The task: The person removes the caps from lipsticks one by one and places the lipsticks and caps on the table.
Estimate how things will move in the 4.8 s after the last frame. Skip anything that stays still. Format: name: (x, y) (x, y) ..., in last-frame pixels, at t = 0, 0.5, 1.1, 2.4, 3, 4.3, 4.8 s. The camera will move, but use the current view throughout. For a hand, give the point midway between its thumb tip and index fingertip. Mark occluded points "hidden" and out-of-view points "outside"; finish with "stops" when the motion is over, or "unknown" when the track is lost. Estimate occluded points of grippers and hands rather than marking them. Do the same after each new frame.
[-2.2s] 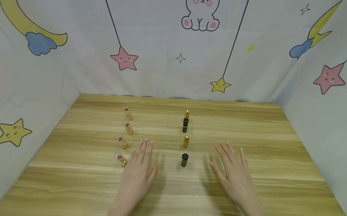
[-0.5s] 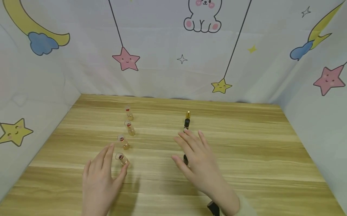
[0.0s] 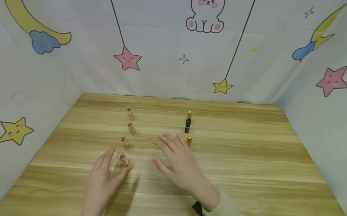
left hand: (121, 155) (122, 155) (122, 157) (121, 163) (120, 165) (121, 159) (121, 158)
right hand: (151, 149) (138, 151) (122, 152) (115, 156) (115, 157) (125, 151) (125, 151)

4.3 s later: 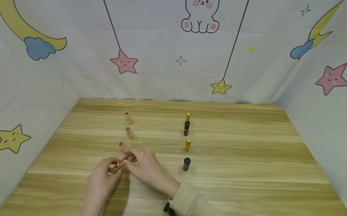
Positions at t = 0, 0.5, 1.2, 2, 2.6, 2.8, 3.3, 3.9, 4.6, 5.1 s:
clear lipstick cap: (125, 160) (125, 160) (124, 160) (125, 159) (127, 158) (128, 158) (131, 157) (134, 158) (134, 161) (135, 164)
right hand: (122, 156) (122, 156) (122, 156) (124, 154) (127, 151) (128, 151) (131, 150) (131, 154) (130, 159) (130, 163)

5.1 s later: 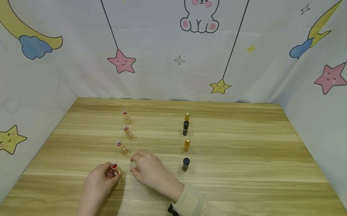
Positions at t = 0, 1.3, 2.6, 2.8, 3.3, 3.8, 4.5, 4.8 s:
left hand: (119, 171) (119, 172) (105, 169) (105, 167) (110, 158) (116, 150) (119, 146) (119, 146)
right hand: (129, 164) (130, 167) (127, 156) (127, 153) (126, 148) (122, 144) (116, 140) (115, 139)

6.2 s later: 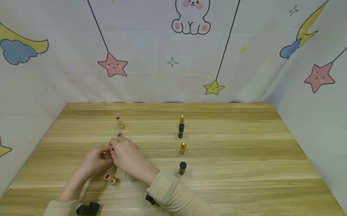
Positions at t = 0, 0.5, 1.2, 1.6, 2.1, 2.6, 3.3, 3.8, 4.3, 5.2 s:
clear lipstick cap: (112, 148) (114, 147) (116, 145) (116, 145) (118, 145) (118, 145) (119, 145) (121, 145) (123, 144) (125, 144)
left hand: (113, 156) (112, 156) (107, 154) (106, 152) (107, 152) (106, 152) (106, 152) (105, 153) (104, 154) (104, 156)
right hand: (111, 147) (113, 145) (113, 143) (114, 141) (115, 142) (115, 143) (116, 143) (118, 142) (119, 139) (123, 139)

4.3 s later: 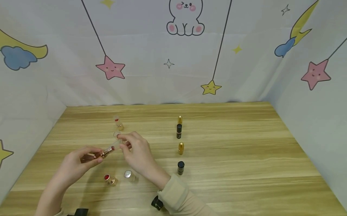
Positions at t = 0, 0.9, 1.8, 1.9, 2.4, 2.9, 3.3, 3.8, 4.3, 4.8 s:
rose-gold lipstick: (107, 152) (106, 153) (104, 153) (103, 154) (106, 156) (108, 157) stops
clear lipstick cap: (121, 145) (123, 145) (126, 145) (126, 145) (127, 147) (126, 150) (125, 152) (125, 153) stops
left hand: (103, 155) (103, 157) (105, 158) (106, 158) (111, 158) (112, 159) (112, 159) (112, 160) stops
right hand: (117, 140) (122, 140) (123, 142) (123, 142) (123, 145) (122, 148) (121, 149) (121, 152) stops

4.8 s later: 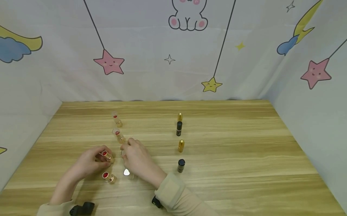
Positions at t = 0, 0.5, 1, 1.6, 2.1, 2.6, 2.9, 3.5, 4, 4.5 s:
rose-gold lipstick with clear cap: (119, 136) (119, 136) (119, 136) (119, 136) (119, 136) (116, 136) (115, 136) (111, 135) (113, 135) (118, 133)
left hand: (110, 159) (111, 159) (109, 159) (104, 152) (109, 140) (113, 136) (114, 135) (116, 139) (117, 140) (118, 135)
right hand: (120, 152) (120, 151) (120, 151) (120, 143) (114, 131) (108, 131) (110, 133) (111, 133) (114, 132) (117, 128)

